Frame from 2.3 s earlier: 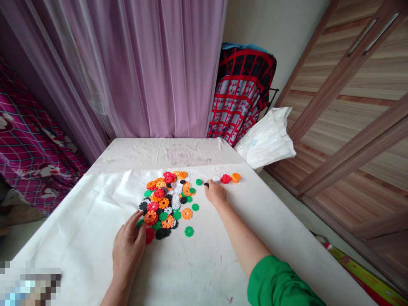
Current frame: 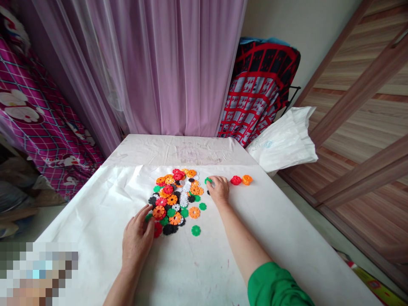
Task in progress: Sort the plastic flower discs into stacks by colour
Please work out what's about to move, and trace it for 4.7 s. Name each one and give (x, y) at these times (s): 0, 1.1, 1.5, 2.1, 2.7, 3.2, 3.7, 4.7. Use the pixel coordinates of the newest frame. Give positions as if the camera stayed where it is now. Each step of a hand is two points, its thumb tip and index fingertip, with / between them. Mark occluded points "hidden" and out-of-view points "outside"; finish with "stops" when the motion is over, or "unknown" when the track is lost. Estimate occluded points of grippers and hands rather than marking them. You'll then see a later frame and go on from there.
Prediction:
green flower disc: (196, 230) (196, 230) (196, 228) (209, 179) stops
green flower disc: (203, 206) (203, 206) (203, 206) (203, 206) (203, 206) (203, 206) (203, 206) (212, 179)
left hand: (151, 218)/(152, 208) (150, 217)/(152, 207) (150, 217)/(153, 207) (150, 217)/(152, 207) (154, 216)/(151, 205) (185, 208)/(173, 187) (149, 201)/(146, 193) (142, 204)/(142, 198)
right hand: (209, 181)/(207, 178) (200, 223)/(200, 224) (198, 230)/(196, 227) (208, 181)/(208, 179) (211, 185)/(208, 185) (211, 193)/(207, 194) (212, 205)/(208, 203) (211, 182)/(215, 179)

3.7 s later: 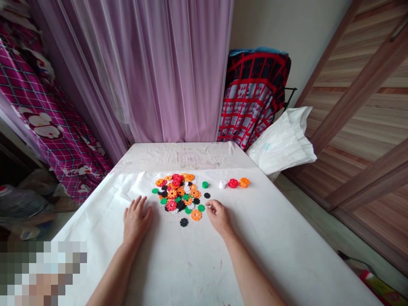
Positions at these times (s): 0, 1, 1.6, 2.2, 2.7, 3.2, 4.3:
green flower disc: (201, 207) (209, 183) (206, 184) stops
black flower disc: (196, 201) (196, 201) (196, 201) (196, 201) (199, 198) (208, 195) (209, 194)
right hand: (208, 209)/(205, 206) (209, 186)/(212, 183) (207, 185)/(208, 181) (204, 198)/(203, 199) (202, 201)/(202, 198) (209, 197)/(208, 195) (187, 227)/(185, 225)

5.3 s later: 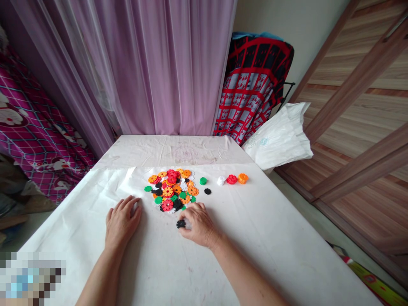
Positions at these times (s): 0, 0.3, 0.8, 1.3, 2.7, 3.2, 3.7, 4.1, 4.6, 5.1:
black flower disc: (181, 224) (183, 219) (209, 191) stops
orange flower disc: (193, 215) (193, 215) (193, 215) (193, 215) (201, 206) (199, 209) hidden hidden hidden hidden
orange flower disc: (194, 191) (194, 191) (194, 191) (194, 191) (194, 191) (193, 190) (202, 204) stops
right hand: (181, 227)/(180, 222) (185, 220)/(184, 214) (208, 191)/(210, 189) (207, 192)/(209, 189) (201, 202)/(200, 200) (191, 195)/(192, 190) (204, 208)/(202, 204) (201, 210)/(200, 206) (201, 198)/(199, 196) (194, 196)/(193, 187)

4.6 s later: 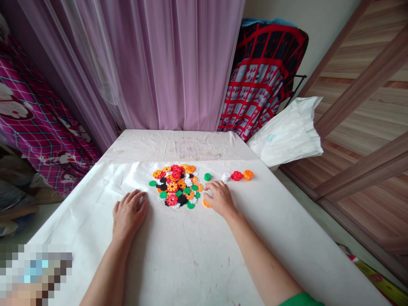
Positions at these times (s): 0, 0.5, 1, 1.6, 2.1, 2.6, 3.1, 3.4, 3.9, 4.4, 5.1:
orange flower disc: (200, 188) (200, 186) (206, 191) (207, 202) (208, 202) (208, 203) (207, 204) (206, 205) hidden hidden hidden
orange flower disc: (190, 195) (190, 195) (190, 195) (190, 195) (190, 195) (190, 195) (188, 193) (200, 189) (209, 200) (208, 203) (212, 202)
right hand: (205, 194)/(204, 192) (198, 192)/(197, 183) (210, 189)/(210, 187) (209, 201)/(210, 196) (207, 203)/(203, 197) (190, 193)/(188, 188) (189, 197)/(188, 191) (201, 195)/(202, 185) (211, 206)/(209, 194) (206, 206)/(200, 201) (210, 204)/(204, 199)

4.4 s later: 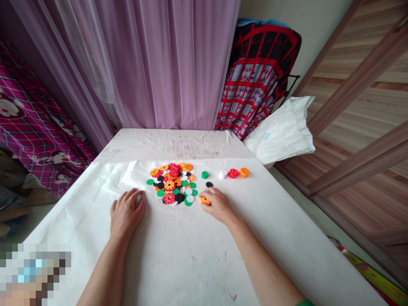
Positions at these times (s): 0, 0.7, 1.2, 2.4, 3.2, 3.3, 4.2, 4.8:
orange flower disc: (205, 200) (209, 199) (226, 194) stops
white flower disc: (190, 198) (190, 198) (190, 198) (190, 198) (190, 198) (194, 198) (182, 213) (182, 213)
green flower disc: hidden hidden (188, 203) (188, 203) (188, 203) (188, 203) (188, 202) (198, 191)
left hand: (141, 197)/(142, 192) (141, 197)/(142, 192) (141, 197)/(142, 192) (140, 197)/(142, 192) (148, 209)/(149, 201) (148, 211)/(150, 203) (150, 210)/(153, 203) (150, 210)/(154, 203)
right hand: (204, 203)/(198, 198) (207, 201)/(202, 196) (225, 197)/(221, 192) (211, 197)/(207, 197) (190, 200)/(190, 192) (192, 200)/(193, 191) (192, 205)/(190, 201) (199, 193)/(201, 186)

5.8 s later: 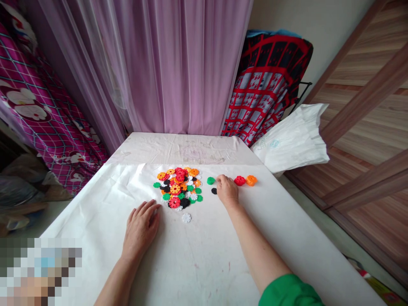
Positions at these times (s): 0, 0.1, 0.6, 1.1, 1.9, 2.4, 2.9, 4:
green flower disc: (200, 198) (200, 198) (200, 198) (200, 200) (212, 179) stops
right hand: (221, 184)/(216, 181) (220, 183)/(216, 182) (221, 187)/(215, 184) (200, 203)/(199, 198) (213, 181)/(214, 176) (202, 195)/(198, 193) (201, 205)/(198, 198) (196, 206)/(194, 200)

